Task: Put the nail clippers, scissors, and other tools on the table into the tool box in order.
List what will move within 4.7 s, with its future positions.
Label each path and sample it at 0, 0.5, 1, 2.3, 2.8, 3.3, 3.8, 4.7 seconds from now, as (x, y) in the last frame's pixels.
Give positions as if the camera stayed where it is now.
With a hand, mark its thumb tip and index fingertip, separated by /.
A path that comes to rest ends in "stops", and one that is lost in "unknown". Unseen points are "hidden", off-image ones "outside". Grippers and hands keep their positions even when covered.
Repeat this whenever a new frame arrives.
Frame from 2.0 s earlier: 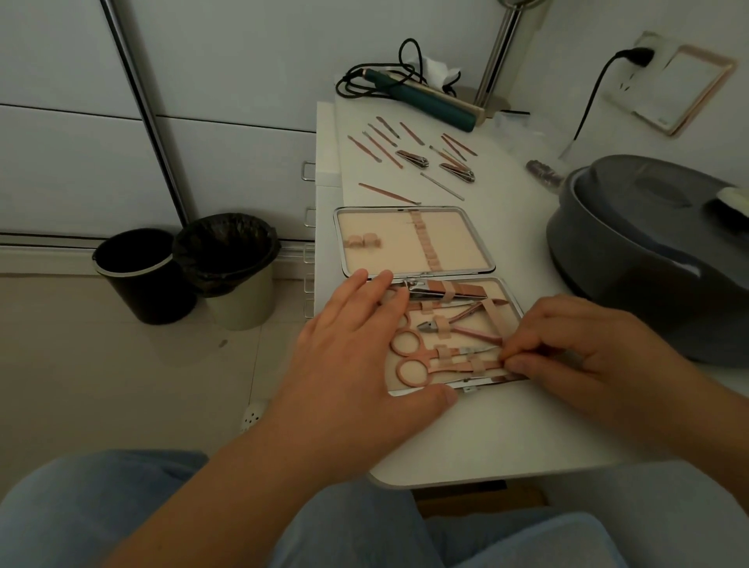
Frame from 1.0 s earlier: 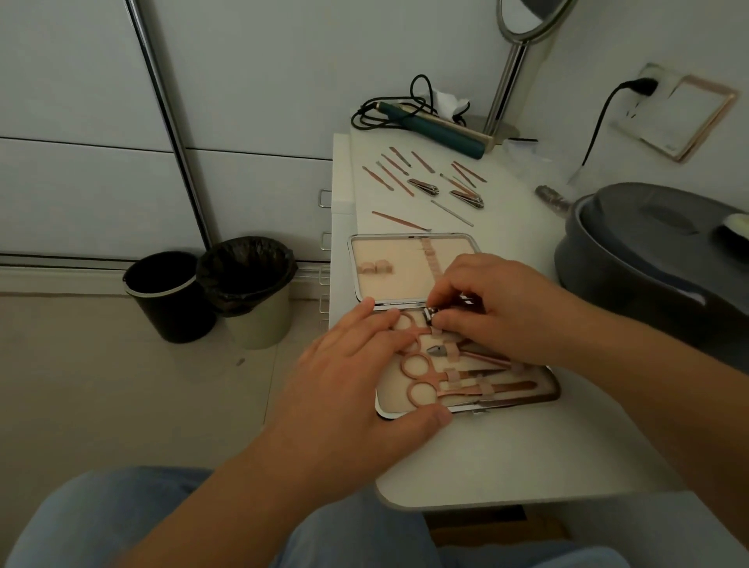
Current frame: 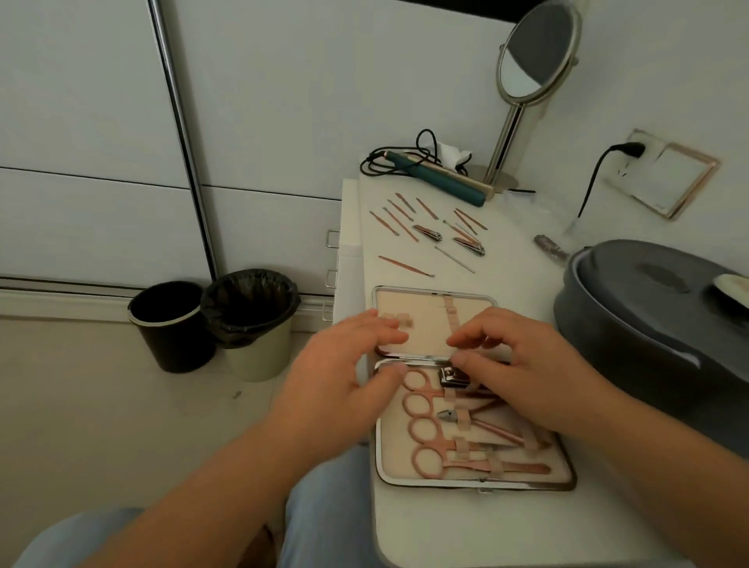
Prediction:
open manicure tool case: (459, 377) (455, 374) (436, 359) (440, 366) (445, 365) (457, 380) stops
pink-handled metal nail file: (405, 203) (405, 203) (405, 203) (406, 211) (407, 197) (403, 304) (436, 351) (429, 354)
left hand: (410, 360)/(417, 331) (389, 333)/(406, 328) (380, 328)/(392, 310) (378, 330)/(396, 324) (384, 332)/(398, 323) (384, 309)/(386, 277) (424, 358)/(432, 337) (416, 349)/(424, 345)
right hand: (445, 353)/(441, 348) (420, 232)/(418, 237) (410, 210)/(397, 205) (412, 220)/(422, 219) (413, 205)/(424, 208) (413, 327)/(419, 336) (452, 336)/(454, 330) (469, 314)/(467, 317)

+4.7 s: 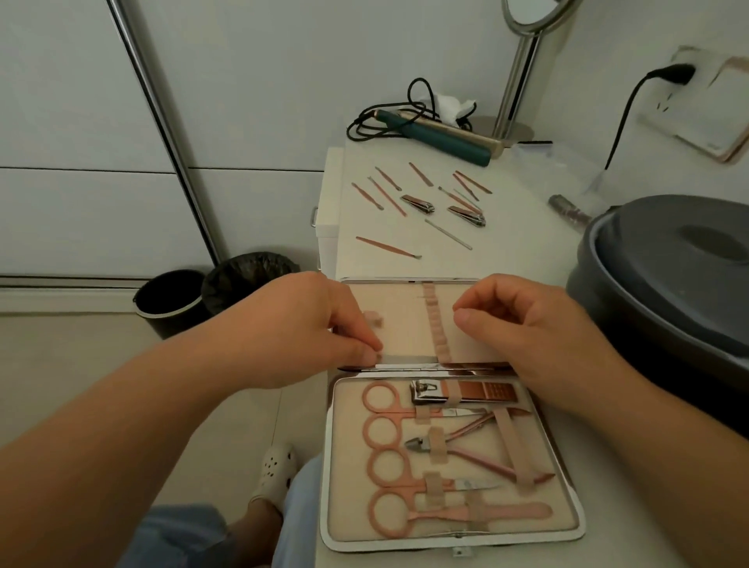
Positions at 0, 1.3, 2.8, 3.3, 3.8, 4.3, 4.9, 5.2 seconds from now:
open manicure tool case: (435, 396) (439, 392) (404, 368) (398, 366) (421, 376) (423, 396) (404, 440) (405, 437)
pink-handled metal nail file: (404, 360) (430, 362) (406, 387) stops
flat pink blade tool: (420, 174) (420, 174) (419, 173) (415, 174) (392, 170) (468, 324) (483, 376) (485, 392)
left hand: (385, 357)/(393, 352) (417, 346)/(400, 262) (334, 315)/(361, 290) (326, 315)/(360, 296) (352, 322)/(365, 296) (339, 341)/(350, 324) (306, 368)/(334, 316) (308, 366)/(327, 306)
right hand: (452, 308)/(449, 313) (451, 310)/(450, 319) (418, 179)/(427, 186) (425, 176)/(430, 175) (392, 190)/(391, 202) (488, 340)/(477, 338) (526, 390)/(519, 387) (523, 403)/(516, 414)

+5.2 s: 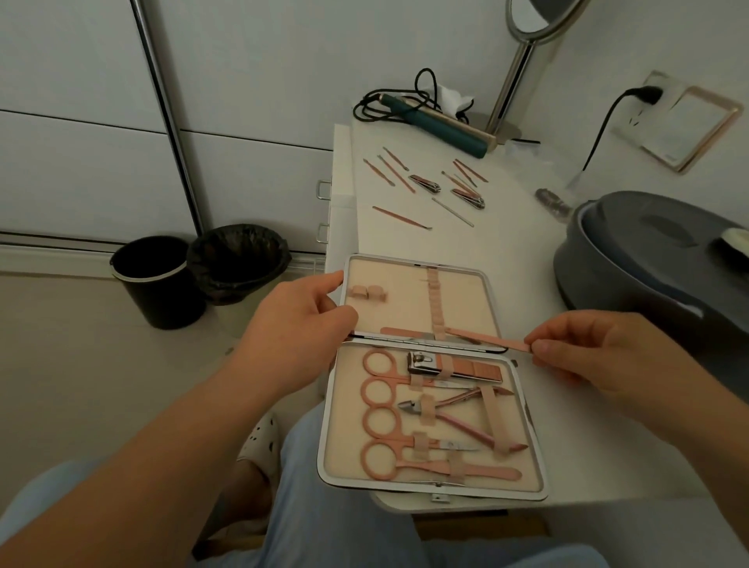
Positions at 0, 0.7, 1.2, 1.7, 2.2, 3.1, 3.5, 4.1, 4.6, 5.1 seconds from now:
open manicure tool case: (428, 365) (428, 368) (425, 363) (425, 361) (426, 362) (422, 351) (420, 341) (424, 344) (427, 362) (427, 371)
flat pink blade tool: (487, 338) (458, 329) (456, 327) (433, 327) stops
flat pink blade tool: (473, 171) (473, 171) (473, 171) (473, 171) (473, 171) (473, 171) (464, 167) (467, 170) (437, 195) (451, 323)
left hand: (348, 305)/(361, 258) (422, 326)/(425, 292) (420, 331)/(429, 303) (421, 327)/(436, 296) (410, 334)/(424, 301) (383, 274)/(400, 261) (375, 270)/(392, 263) (374, 268)/(392, 261) (385, 272)/(402, 259) (433, 306)/(442, 305)
right hand: (523, 340)/(519, 347) (489, 319)/(484, 324) (473, 333)/(471, 333) (436, 321)/(431, 328) (465, 328)/(462, 333) (477, 150)/(483, 157) (472, 175)/(486, 172) (480, 174)/(488, 175) (452, 201)/(454, 213) (466, 322)/(464, 325)

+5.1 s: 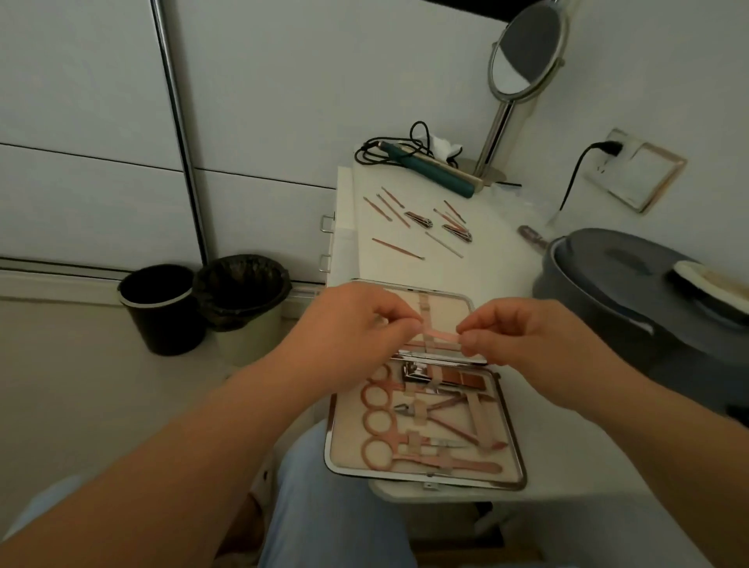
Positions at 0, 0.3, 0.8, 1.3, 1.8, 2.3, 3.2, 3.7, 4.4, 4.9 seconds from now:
open manicure tool case: (419, 377) (419, 377) (419, 377) (418, 379) (418, 380) (419, 380) (420, 380) (424, 380) (414, 366) (412, 352)
flat pink blade tool: (440, 335) (447, 341) (493, 346) (471, 338) (451, 336) (448, 335) (427, 335) stops
left hand: (424, 320)/(432, 319) (424, 330)/(431, 343) (391, 310)/(408, 299) (388, 329)/(407, 312) (396, 330)/(405, 312) (393, 331)/(407, 315) (404, 330)/(411, 327) (406, 327)/(412, 328) (371, 304)/(384, 302) (363, 300)/(378, 301)
right hand: (453, 335)/(450, 336) (461, 330)/(464, 330) (521, 335)/(518, 337) (498, 332)/(494, 333) (477, 327)/(476, 331) (466, 331)/(468, 337) (433, 330)/(434, 336) (431, 329)/(431, 336) (448, 205)/(452, 219) (447, 210)/(464, 211)

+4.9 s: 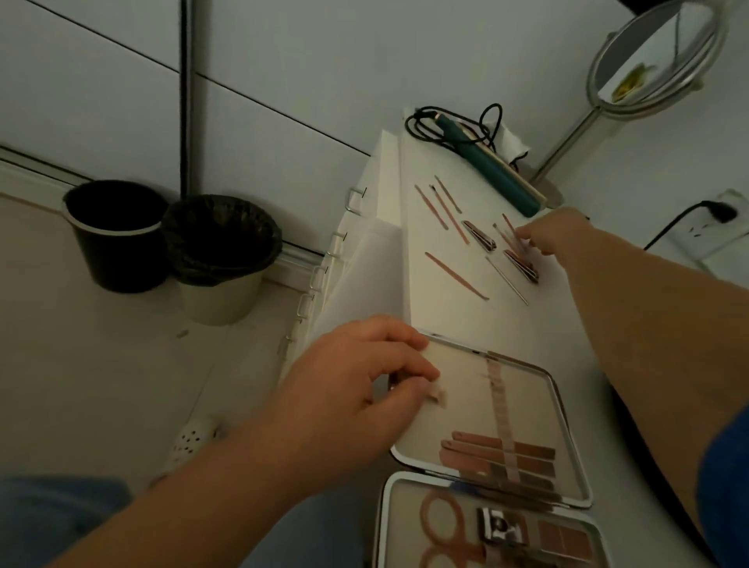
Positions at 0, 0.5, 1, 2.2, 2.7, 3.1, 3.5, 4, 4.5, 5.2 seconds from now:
open manicure tool case: (489, 483) (491, 488) (495, 511) (519, 554) (506, 538) (508, 539) (505, 537) (508, 536) (514, 543) (514, 541)
pink steel-tipped pedicure knife: (514, 230) (511, 233) (472, 242) (567, 450) (569, 457) (549, 448) (529, 441) (542, 457) (516, 448) (526, 456)
left hand: (431, 377)/(446, 378) (428, 377)/(444, 374) (439, 382)/(456, 373) (527, 418)/(536, 431) (498, 429)/(486, 425) (487, 428)/(494, 410) (486, 428)/(491, 410) (479, 416)/(482, 410) (482, 418)/(507, 418) (489, 433)/(486, 417)
right hand: (514, 233)/(531, 238) (516, 234)/(531, 236) (475, 251)/(476, 269) (612, 442)/(617, 431) (616, 458)/(627, 457) (587, 445)/(596, 439) (560, 436)/(572, 431) (538, 435)/(545, 448) (495, 421)/(512, 437) (542, 405)/(541, 418)

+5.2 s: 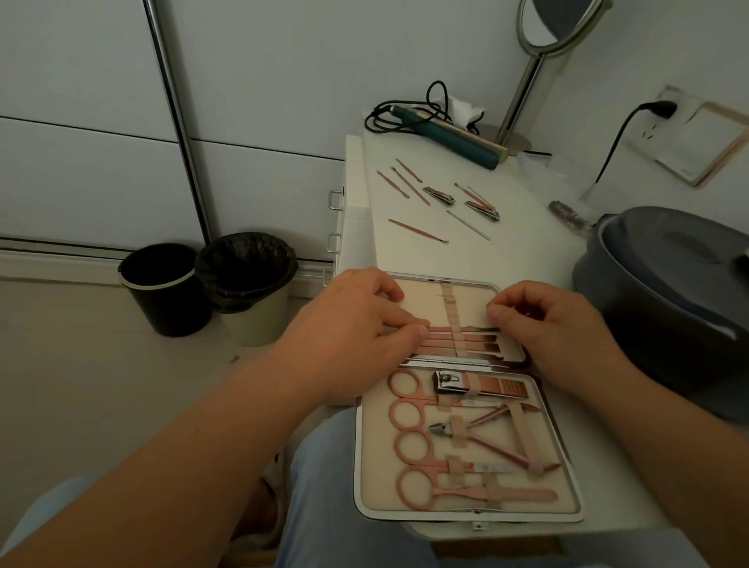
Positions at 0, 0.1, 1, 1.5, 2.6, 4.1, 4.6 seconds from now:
long pink cuticle pusher: (418, 231) (418, 231) (418, 231) (431, 235) (437, 290) (504, 326) (479, 322)
left hand: (429, 320)/(436, 317) (429, 320)/(433, 317) (414, 321)/(423, 280) (413, 317)/(424, 287) (436, 268)/(437, 242) (437, 314)/(446, 316) (441, 311)/(451, 309)
right hand: (484, 301)/(483, 310) (484, 304)/(482, 310) (434, 234)/(434, 240) (448, 237)/(446, 240) (441, 297)/(442, 306) (525, 323)/(529, 320) (500, 317)/(511, 308)

